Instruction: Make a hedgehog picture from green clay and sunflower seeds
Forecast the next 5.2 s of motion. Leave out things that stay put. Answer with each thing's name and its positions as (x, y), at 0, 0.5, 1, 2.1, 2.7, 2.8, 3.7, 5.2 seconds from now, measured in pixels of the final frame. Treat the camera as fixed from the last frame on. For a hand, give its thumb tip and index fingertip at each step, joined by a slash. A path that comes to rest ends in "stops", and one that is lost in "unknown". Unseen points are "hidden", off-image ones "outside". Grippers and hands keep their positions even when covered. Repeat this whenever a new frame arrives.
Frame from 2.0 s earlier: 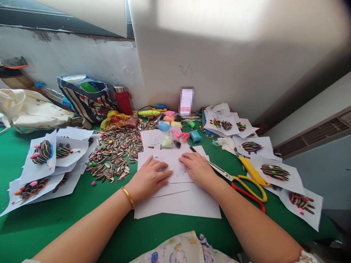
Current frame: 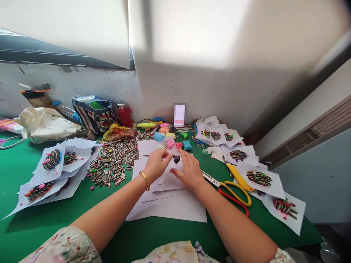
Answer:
small bag of black clay: (176, 158) (172, 172) (172, 174) (172, 175) (176, 170) (176, 170) (178, 164) (176, 159)
left hand: (171, 155)/(168, 160) (163, 170)/(162, 170) (159, 172)/(165, 171) (163, 175)/(164, 176) (159, 166)/(157, 169) (159, 167)/(156, 169) (153, 159)/(155, 170) (160, 168)/(157, 169)
right hand: (172, 168)/(180, 150) (169, 173)/(167, 168) (168, 177)/(168, 175) (171, 177)/(168, 175) (173, 172)/(173, 170) (174, 171)/(173, 169) (176, 168)/(175, 162) (172, 178)/(167, 170)

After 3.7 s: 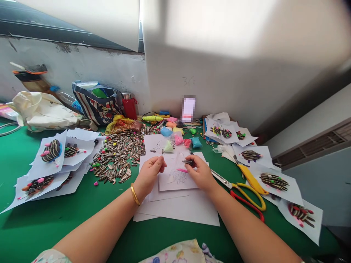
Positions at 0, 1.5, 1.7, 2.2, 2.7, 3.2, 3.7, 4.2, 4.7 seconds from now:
left hand: (164, 156)/(165, 167) (171, 166)/(167, 166) (168, 162)/(169, 165) (170, 164)/(167, 167) (171, 165)/(167, 171) (168, 168)/(168, 169) (171, 172)/(172, 172) (170, 174)/(173, 173) (168, 174)/(174, 173)
right hand: (187, 166)/(185, 160) (181, 176)/(176, 167) stops

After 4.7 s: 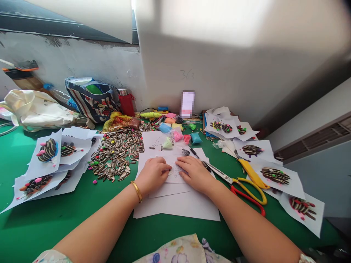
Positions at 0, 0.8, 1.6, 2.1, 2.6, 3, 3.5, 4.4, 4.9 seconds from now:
small bag of red clay: (186, 139) (186, 139) (186, 139) (186, 140) (178, 157) (178, 167) stops
left hand: (167, 171)/(174, 169) (165, 170)/(171, 170) (162, 168)/(172, 163) (162, 169)/(171, 164) (166, 162)/(167, 159) (171, 167)/(172, 165) (173, 167)/(173, 166) (170, 166)/(170, 168) (168, 165)/(169, 167)
right hand: (181, 172)/(175, 163) (181, 172)/(175, 163) (189, 159)/(182, 155) (192, 141)/(183, 139) (177, 160)/(175, 156) (176, 168)/(176, 170) stops

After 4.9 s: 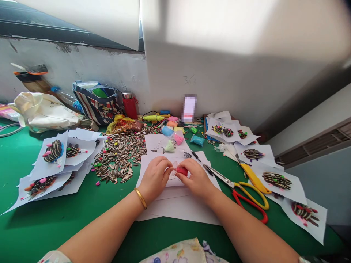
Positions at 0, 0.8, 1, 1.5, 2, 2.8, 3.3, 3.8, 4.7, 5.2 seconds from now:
small bag of red clay: (182, 171) (199, 155) (199, 155) (200, 152) stops
left hand: (171, 167)/(172, 170) (169, 159)/(170, 161) (172, 162)/(170, 160) (170, 160)/(165, 163) (167, 157)/(167, 160) (169, 160)/(170, 163) (172, 164)/(172, 163) (171, 163)/(171, 164) (172, 165)/(174, 167) (170, 172)/(169, 173)
right hand: (177, 172)/(180, 172) (198, 155)/(199, 153) (200, 155)/(199, 148) (190, 167)/(188, 166) (189, 164)/(185, 162) stops

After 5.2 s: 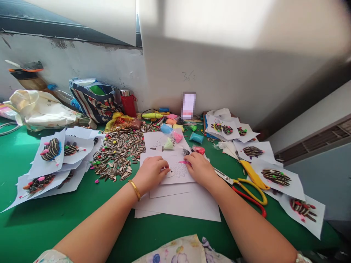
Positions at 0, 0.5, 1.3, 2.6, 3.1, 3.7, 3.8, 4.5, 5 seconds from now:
left hand: (169, 169)/(168, 171) (165, 178)/(164, 176) (161, 170)/(167, 172) (159, 174)/(165, 173) (163, 175)/(166, 177) (164, 175)/(168, 178) (164, 175)/(168, 177) (162, 171)/(167, 170) (165, 174)/(173, 175)

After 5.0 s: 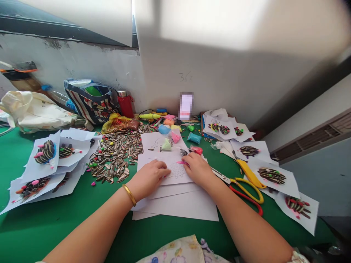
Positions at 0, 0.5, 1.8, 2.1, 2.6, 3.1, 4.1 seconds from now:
small bag of red clay: (197, 150) (197, 150) (177, 165) (176, 169) stops
left hand: (163, 175)/(171, 176) (166, 183)/(174, 163) (168, 164)/(171, 161) (170, 168)/(171, 166) (171, 171)/(173, 168) (172, 171)/(176, 167) (171, 170)/(173, 169)
right hand: (185, 164)/(182, 160) (185, 163)/(182, 161) (178, 170)/(172, 158) (173, 174)/(171, 158) (175, 173)/(177, 177) (177, 174)/(179, 178) (176, 172)/(174, 173)

